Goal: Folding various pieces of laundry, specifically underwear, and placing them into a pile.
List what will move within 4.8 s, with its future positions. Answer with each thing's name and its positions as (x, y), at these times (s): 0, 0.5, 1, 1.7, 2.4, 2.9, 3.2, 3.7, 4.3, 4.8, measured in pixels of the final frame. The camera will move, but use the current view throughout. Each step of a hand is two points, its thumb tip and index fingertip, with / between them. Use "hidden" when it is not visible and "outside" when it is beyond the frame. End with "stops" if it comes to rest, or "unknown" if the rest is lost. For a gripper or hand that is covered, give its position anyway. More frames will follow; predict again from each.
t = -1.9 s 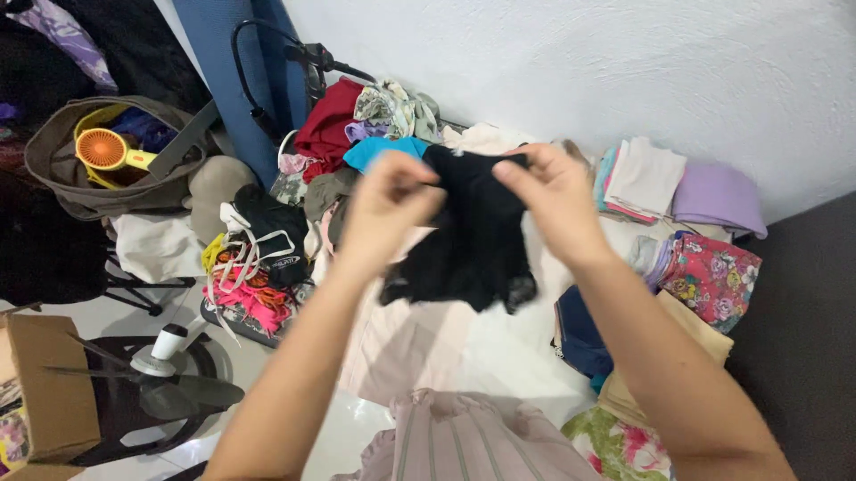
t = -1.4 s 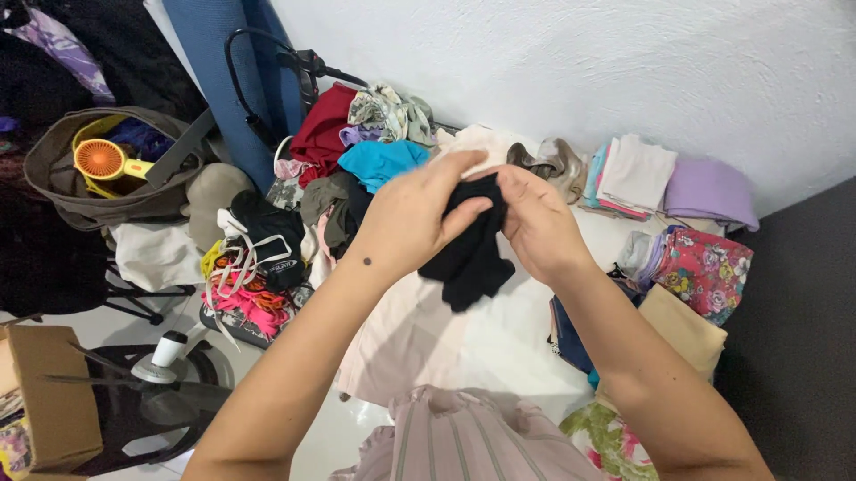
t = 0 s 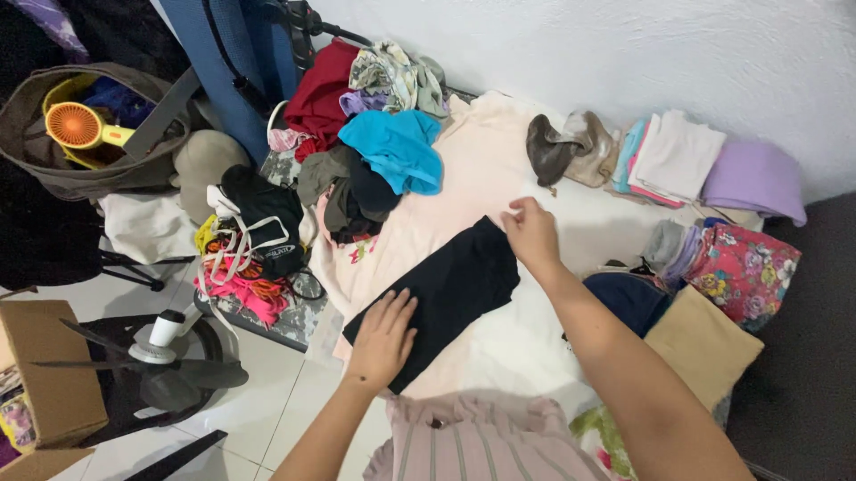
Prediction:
black underwear shorts: (439, 297) (436, 297) (435, 294) (434, 302) (426, 298) (427, 305) (399, 323) (401, 321) (392, 326) (367, 355)
left hand: (412, 333)/(413, 303) (432, 353)/(420, 300) (409, 382)/(403, 370) (422, 366)/(421, 341) (410, 347)/(379, 305) (442, 349)/(424, 307) (420, 316)/(411, 299) (421, 318)/(410, 285) (403, 320)/(404, 304) (368, 332)/(358, 327)
right hand: (503, 214)/(513, 208) (480, 221)/(491, 211) (498, 301)/(493, 295) (482, 298)/(474, 277) (476, 259)/(490, 216) (480, 257)/(491, 247) (435, 296)/(439, 281) (455, 332)/(466, 287) (430, 307)/(433, 286) (388, 351)/(375, 331)

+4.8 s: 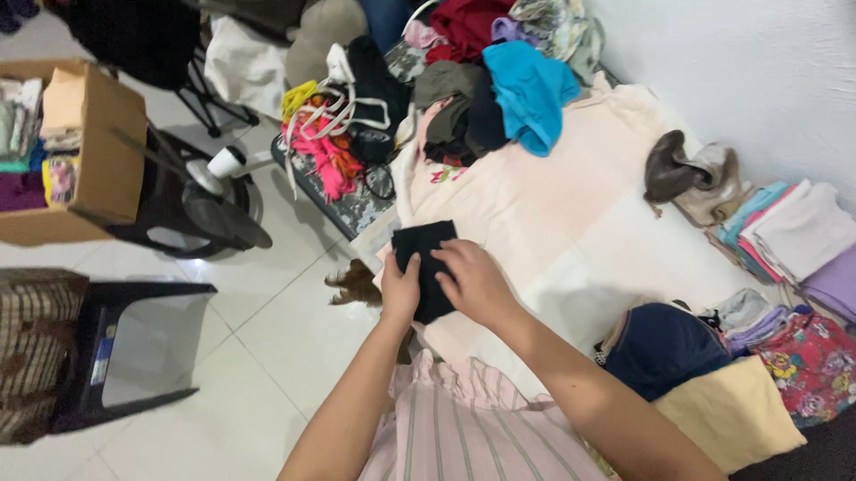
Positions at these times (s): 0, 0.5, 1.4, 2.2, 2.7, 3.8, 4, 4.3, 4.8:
black underwear shorts: (427, 267) (421, 277) (559, 265) (661, 300) (669, 282) (698, 293) stops
turquoise blue panties: (531, 94) (531, 94) (531, 94) (531, 94) (531, 94) (562, 138) (645, 184) (698, 179) (647, 138)
left hand: (417, 254)/(406, 247) (417, 330)/(412, 324) (563, 243)/(542, 226) (658, 250)/(641, 260) (655, 245)/(644, 227) (594, 179)/(607, 164) (639, 191)/(662, 175) (690, 221)/(729, 202) (555, 179)/(551, 131)
right hand: (441, 276)/(438, 251) (422, 262)/(413, 227) (555, 291)/(556, 251) (708, 295)/(699, 294) (724, 274)/(728, 281) (602, 258)/(601, 246) (588, 245)/(588, 224) (645, 213)/(650, 185) (783, 185)/(805, 179)

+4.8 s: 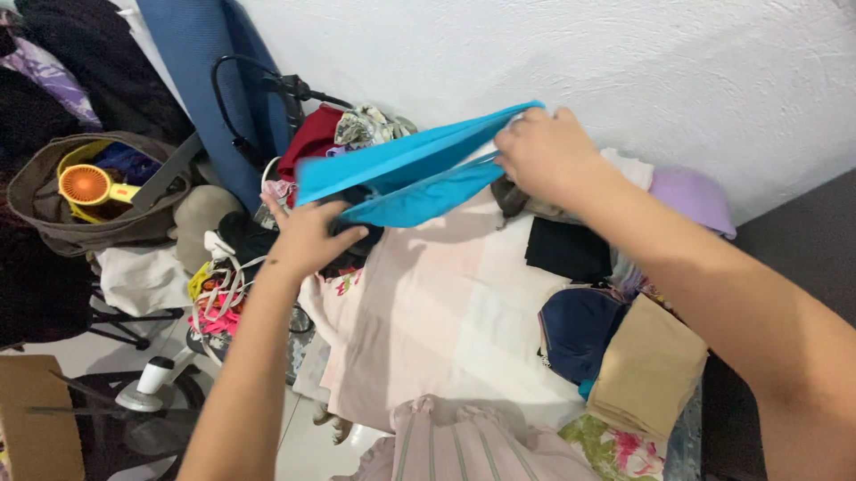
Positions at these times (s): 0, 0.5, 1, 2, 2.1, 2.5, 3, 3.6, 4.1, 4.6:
turquoise blue panties: (415, 174) (410, 239) (405, 226) (409, 312) (408, 311) (400, 305) (398, 294) (401, 289) stops
left hand: (365, 232)/(347, 201) (268, 215)/(277, 234) (288, 229)/(275, 214) (334, 279)/(336, 274) (337, 276)/(342, 270) (364, 386)/(381, 366) (375, 309)/(370, 313) (375, 286)/(367, 296) (337, 294)/(314, 284) (326, 286)/(316, 292)
right hand: (504, 164)/(514, 154) (550, 167)/(551, 182) (533, 190)/(545, 177) (484, 267)/(490, 257) (483, 263)/(485, 258) (423, 388)/(405, 362) (422, 305)/(416, 306) (384, 306)/(383, 278) (369, 330)/(372, 287) (370, 329)/(372, 290)

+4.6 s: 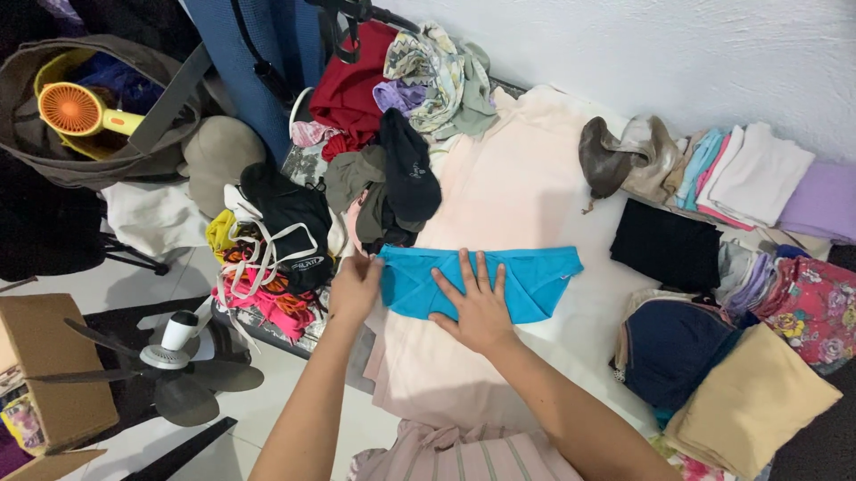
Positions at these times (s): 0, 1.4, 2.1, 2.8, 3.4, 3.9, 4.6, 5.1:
turquoise blue panties: (479, 282) (518, 280) (474, 279) (545, 289) (575, 285) (650, 238) (672, 242) (693, 254)
floral patterned panties: (424, 64) (424, 64) (424, 64) (424, 64) (424, 64) (424, 64) (432, 83) (500, 216)
left hand: (379, 261)/(366, 265) (501, 302)/(506, 260) (444, 263)/(435, 254) (549, 341)/(550, 319) (536, 244)/(536, 257) (447, 223)/(445, 216) (457, 154)/(459, 132) (535, 311)/(550, 310)
right hand: (430, 317)/(433, 271) (554, 262)/(575, 259) (468, 277)/(478, 257) (543, 280)/(536, 281) (605, 268)/(589, 271) (683, 225)/(676, 225) (620, 258)/(638, 248) (559, 231)/(556, 222)

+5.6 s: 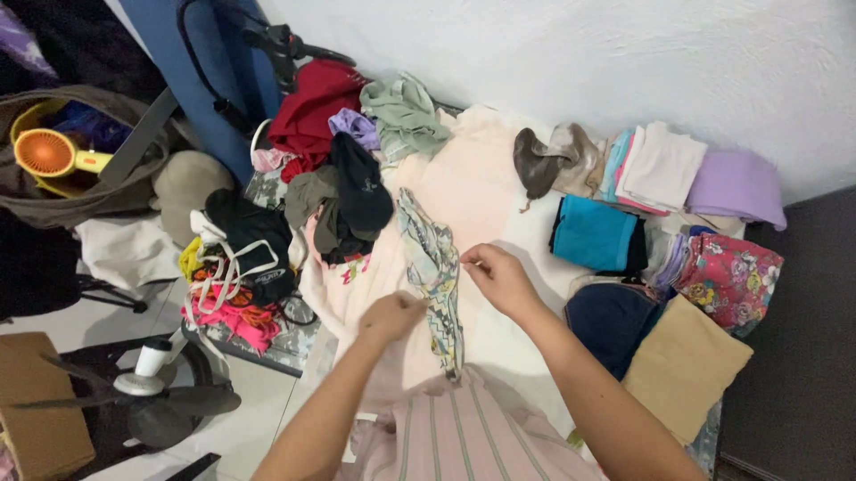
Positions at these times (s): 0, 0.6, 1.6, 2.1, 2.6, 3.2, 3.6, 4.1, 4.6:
floral patterned panties: (432, 271) (432, 278) (406, 341) (436, 363) (391, 251) (384, 320) (425, 360) (455, 359) (426, 322)
left hand: (427, 305)/(413, 313) (420, 314)/(416, 306) (316, 339)/(319, 338) (163, 470)/(193, 444) (285, 323)/(273, 306) (327, 380)/(298, 372) (270, 373)/(261, 363) (436, 388)/(429, 385) (439, 364)/(429, 367)
right hand: (467, 267)/(466, 260) (461, 332)/(470, 322) (475, 307)/(489, 293) (675, 214)/(649, 250) (532, 267)/(537, 230) (483, 346)/(479, 334) (546, 301)/(565, 307) (500, 287)/(425, 314) (479, 388)/(438, 298)

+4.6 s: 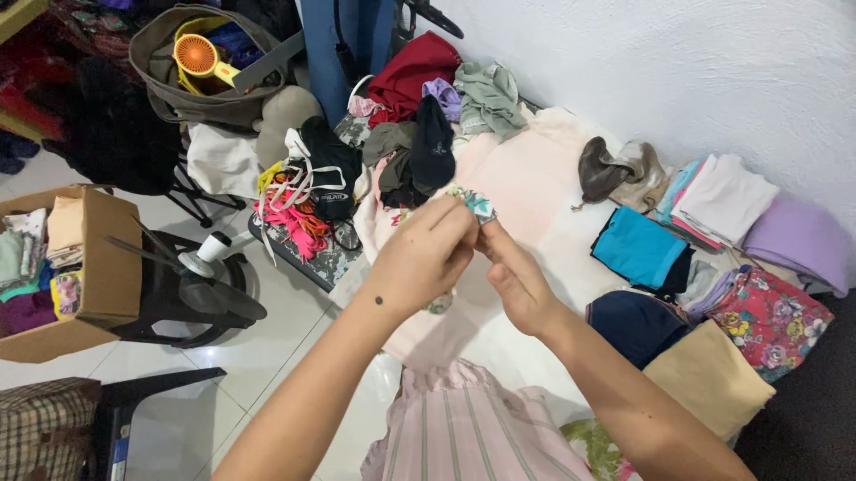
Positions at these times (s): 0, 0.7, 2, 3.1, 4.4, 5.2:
floral patterned panties: (468, 214) (427, 211) (437, 299) (436, 278) (439, 271) (450, 270)
left hand: (469, 250)/(463, 241) (295, 182)/(311, 169) (273, 267)/(274, 248) (415, 349)/(420, 328) (393, 288)/(386, 284) (379, 276)/(371, 270)
right hand: (497, 273)/(481, 211) (537, 241)/(529, 211) (595, 289)/(589, 281) (456, 340)/(440, 332) (410, 300)/(410, 260) (409, 297)/(415, 253)

